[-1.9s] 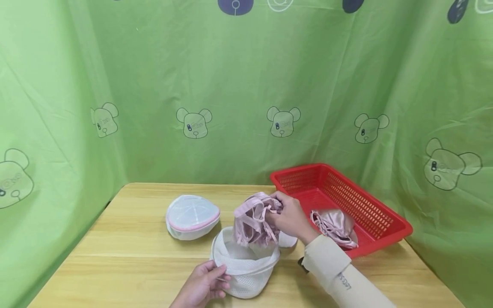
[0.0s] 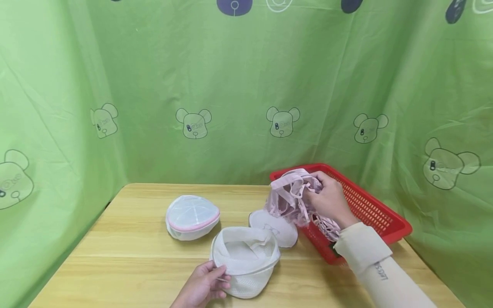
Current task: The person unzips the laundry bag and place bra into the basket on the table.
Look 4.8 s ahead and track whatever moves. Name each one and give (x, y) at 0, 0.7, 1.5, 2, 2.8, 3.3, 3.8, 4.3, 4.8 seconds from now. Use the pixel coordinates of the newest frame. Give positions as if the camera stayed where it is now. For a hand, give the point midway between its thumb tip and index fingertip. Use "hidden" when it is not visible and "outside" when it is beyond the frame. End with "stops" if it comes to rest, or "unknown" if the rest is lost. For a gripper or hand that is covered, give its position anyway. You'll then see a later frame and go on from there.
pink strappy bra: (292, 196) (313, 192) (331, 195) (337, 199) (318, 200) stops
left hand: (240, 265) (241, 266) (242, 266) (242, 266) (242, 266) (242, 264) (240, 263) (234, 260) (221, 249)
right hand: (318, 187) (339, 185) (356, 189) (362, 190) (357, 186) (337, 191) (312, 204) (287, 228) (267, 259)

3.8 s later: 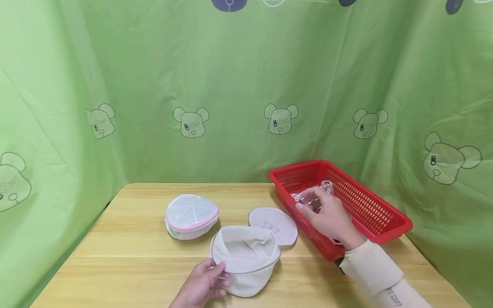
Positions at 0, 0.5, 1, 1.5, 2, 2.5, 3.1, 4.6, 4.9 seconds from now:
cream mesh laundry bag with flap lid: (246, 260) (246, 259) (243, 260) (245, 257) (246, 254) (245, 246) (242, 237) (243, 219) (251, 218)
white laundry bag with pink zipper: (192, 216) (192, 216) (192, 216) (192, 216) (192, 216) (192, 215) (189, 216) (190, 231) (199, 239)
left hand: (239, 262) (233, 259) (220, 248) (209, 232) (207, 228) (204, 228) (194, 226) (216, 242) (226, 247)
right hand: (310, 202) (285, 226) (265, 258) (252, 296) (250, 295) (256, 283) (256, 276) (247, 247) (243, 237)

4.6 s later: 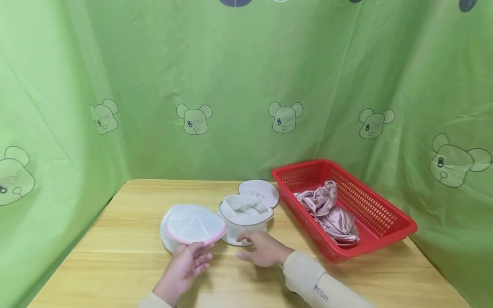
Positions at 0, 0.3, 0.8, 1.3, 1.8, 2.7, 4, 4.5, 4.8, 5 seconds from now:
white laundry bag with pink zipper: (192, 228) (200, 236) (205, 231) (210, 232) (215, 252) (203, 256) (203, 247) stops
left hand: (217, 240) (227, 245) (235, 251) (211, 242) (198, 229) (199, 237) (213, 231) (219, 234) stops
right hand: (249, 246) (244, 236) (248, 237) (254, 232) (254, 231) (256, 226) (233, 247) (235, 249) stops

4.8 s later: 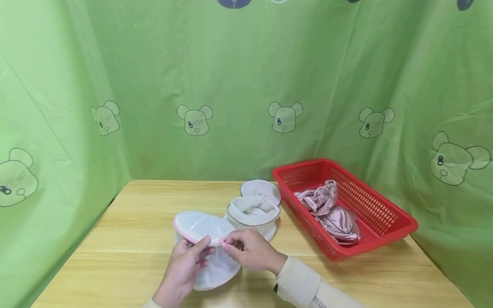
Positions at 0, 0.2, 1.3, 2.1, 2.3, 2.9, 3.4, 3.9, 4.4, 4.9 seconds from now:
left hand: (220, 233) (220, 235) (218, 237) (214, 238) (212, 238) (207, 238) (203, 240) (200, 242) stops
right hand: (237, 248) (238, 249) (245, 251) (248, 250) (249, 250) (251, 249) (251, 248) (253, 248) stops

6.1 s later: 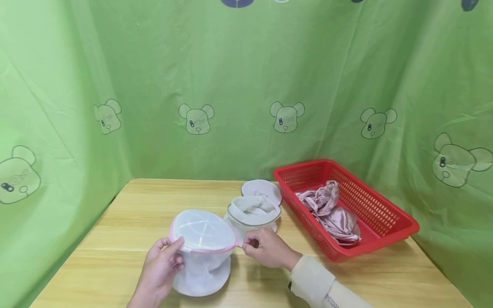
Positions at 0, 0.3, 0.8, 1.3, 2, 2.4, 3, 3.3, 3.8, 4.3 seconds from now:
left hand: (193, 237) (195, 237) (206, 244) (225, 249) (224, 245) (224, 246) (221, 247) (219, 248) (216, 249) (213, 250)
right hand: (258, 247) (255, 249) (251, 253) (245, 255) (245, 256) (246, 256) (249, 255) (250, 254) (251, 252) (254, 250)

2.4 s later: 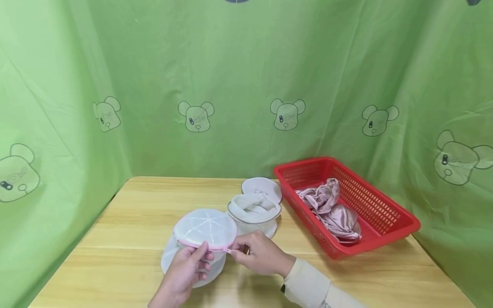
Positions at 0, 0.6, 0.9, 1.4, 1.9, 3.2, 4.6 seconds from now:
left hand: (224, 244) (221, 245) (219, 247) (216, 248) (213, 249) stops
right hand: (246, 254) (249, 253) (250, 253) (251, 251) (254, 249) (259, 243) (264, 236)

